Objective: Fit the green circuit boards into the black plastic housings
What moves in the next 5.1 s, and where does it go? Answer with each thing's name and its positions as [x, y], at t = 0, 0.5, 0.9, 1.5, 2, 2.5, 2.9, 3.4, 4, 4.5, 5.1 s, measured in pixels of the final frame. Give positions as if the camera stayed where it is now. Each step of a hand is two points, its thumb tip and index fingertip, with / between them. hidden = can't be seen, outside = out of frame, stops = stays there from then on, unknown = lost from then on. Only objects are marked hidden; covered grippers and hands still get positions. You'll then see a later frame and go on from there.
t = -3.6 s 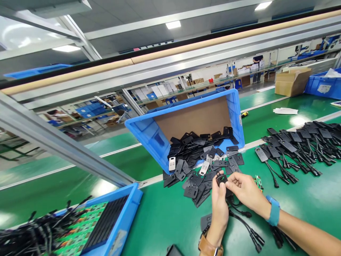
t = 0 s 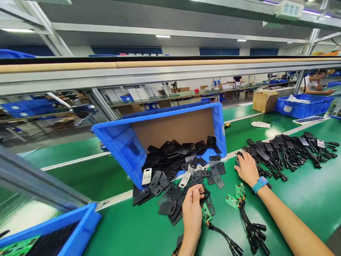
green circuit board with black cable: [206, 213] [206, 213] [206, 213] [206, 213] [206, 213] [206, 213] [206, 213] [203, 221] [204, 190] [213, 180] [205, 192]
left hand: [198, 187]/[202, 187] [200, 188]/[205, 187] [190, 190]/[193, 185] [194, 188]/[192, 184] [201, 193]/[202, 191] [205, 201]/[209, 195] [193, 196]/[195, 198] [191, 201]/[192, 209] [206, 192]/[208, 204] [162, 207]/[162, 199] outside
right hand: [238, 164]/[239, 156] [225, 173]/[224, 170] [218, 190]/[215, 184] [210, 197]/[210, 194] [212, 198]/[211, 195] [218, 186]/[216, 183] [220, 186]/[217, 187] [208, 234]/[214, 226] [208, 205]/[212, 208] [214, 193]/[220, 193] [209, 200]/[215, 201]

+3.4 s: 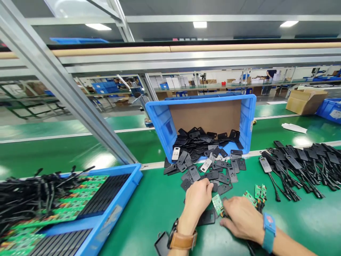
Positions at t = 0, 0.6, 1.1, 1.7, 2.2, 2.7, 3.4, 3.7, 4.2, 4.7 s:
green circuit board with black cable: [218, 205] [223, 178] [232, 171] [223, 180] [228, 171] [224, 174] [219, 172] [222, 172] [228, 177] [227, 177]
black plastic housing shell: [163, 245] [163, 245] [163, 245] [163, 245] [163, 245] [169, 225] [212, 177] [214, 178] [219, 181] [220, 187]
left hand: [210, 183]/[209, 190] [225, 179]/[225, 191] [187, 181]/[187, 174] [128, 222]/[114, 217] [208, 192]/[200, 184] [175, 222]/[175, 220] [222, 172]/[221, 172] [223, 173]/[224, 171] [228, 176]/[230, 178] [227, 177]/[229, 179]
right hand: [222, 218]/[228, 213] [224, 192]/[228, 197] [232, 183]/[237, 185] [226, 188]/[231, 191] [230, 185]/[234, 184] [228, 185]/[230, 185] [227, 185]/[228, 181] [230, 185]/[229, 182] [232, 185]/[232, 185] [235, 179]/[232, 176]

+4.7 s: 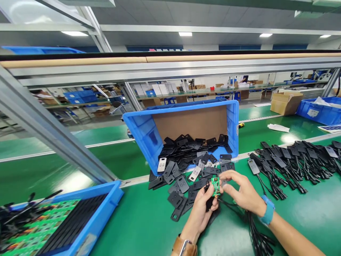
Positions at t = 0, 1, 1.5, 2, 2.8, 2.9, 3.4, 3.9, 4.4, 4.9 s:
green circuit board with black cable: [216, 186] [220, 186] [220, 185] [222, 186] [213, 182] [213, 183] [209, 185] [216, 185] [215, 189] [214, 194]
black plastic housing shell: [209, 197] [212, 193] [212, 192] [213, 193] [205, 191] [204, 191] [205, 194] [210, 195] stops
left hand: [216, 186]/[218, 187] [222, 190]/[222, 186] [222, 190]/[222, 185] [223, 191]/[224, 186] [213, 184]/[215, 180] [212, 183]/[215, 180] [210, 183]/[212, 181] [216, 186]/[216, 189] [209, 181]/[215, 183] [210, 181]/[217, 179]
right hand: [223, 187]/[221, 184] [223, 184]/[218, 182] [223, 184]/[220, 186] [225, 183]/[226, 189] [237, 156]/[238, 156] [235, 156]/[237, 157] [218, 197]/[214, 187] [224, 193]/[220, 195] [223, 195]/[219, 197] [221, 201]/[216, 199]

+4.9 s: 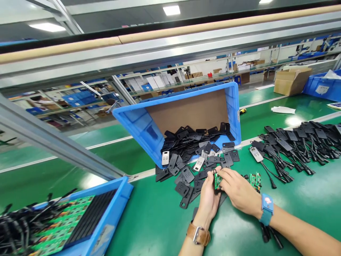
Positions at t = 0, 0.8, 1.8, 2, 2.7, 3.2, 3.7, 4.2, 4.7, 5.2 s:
green circuit board with black cable: [217, 181] [217, 182] [214, 178] [211, 178] [210, 180] [209, 180] [209, 180] [213, 178] stops
left hand: [213, 170]/[220, 167] [217, 176]/[217, 166] [217, 174]/[216, 168] [211, 173]/[211, 168] [208, 175]/[211, 170] [206, 175]/[210, 173] [209, 175]/[213, 173] [213, 175]/[216, 173] [216, 173]/[218, 171] [217, 174]/[219, 173]
right hand: [225, 188]/[220, 186] [225, 188]/[218, 187] [224, 189]/[220, 189] [220, 190]/[223, 193] [215, 191]/[223, 201] [217, 189]/[222, 199] [216, 188]/[223, 194] [217, 185]/[222, 191] stops

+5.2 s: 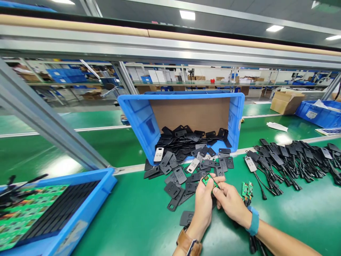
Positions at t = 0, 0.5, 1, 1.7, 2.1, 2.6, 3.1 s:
green circuit board with black cable: [210, 182] [209, 183] [212, 184] [216, 185] [216, 186] [215, 185] [211, 182]
black plastic housing shell: [211, 183] [209, 185] [212, 187] [216, 187] [216, 188] [215, 187] [211, 184]
flat black plastic cover: hidden hidden [232, 166] [232, 166] [233, 169] [233, 171] [217, 187]
left hand: [214, 178]/[215, 179] [212, 175]/[212, 174] [217, 179]/[216, 178] [221, 183]/[221, 179] [221, 182]/[221, 179] [220, 182]/[220, 178] [216, 179]/[215, 175]
right hand: [213, 188]/[216, 198] [230, 172]/[229, 167] [231, 171]/[234, 170] [232, 171]/[232, 166] [232, 173]/[234, 171] [238, 175]/[235, 172] [219, 193]/[217, 186]

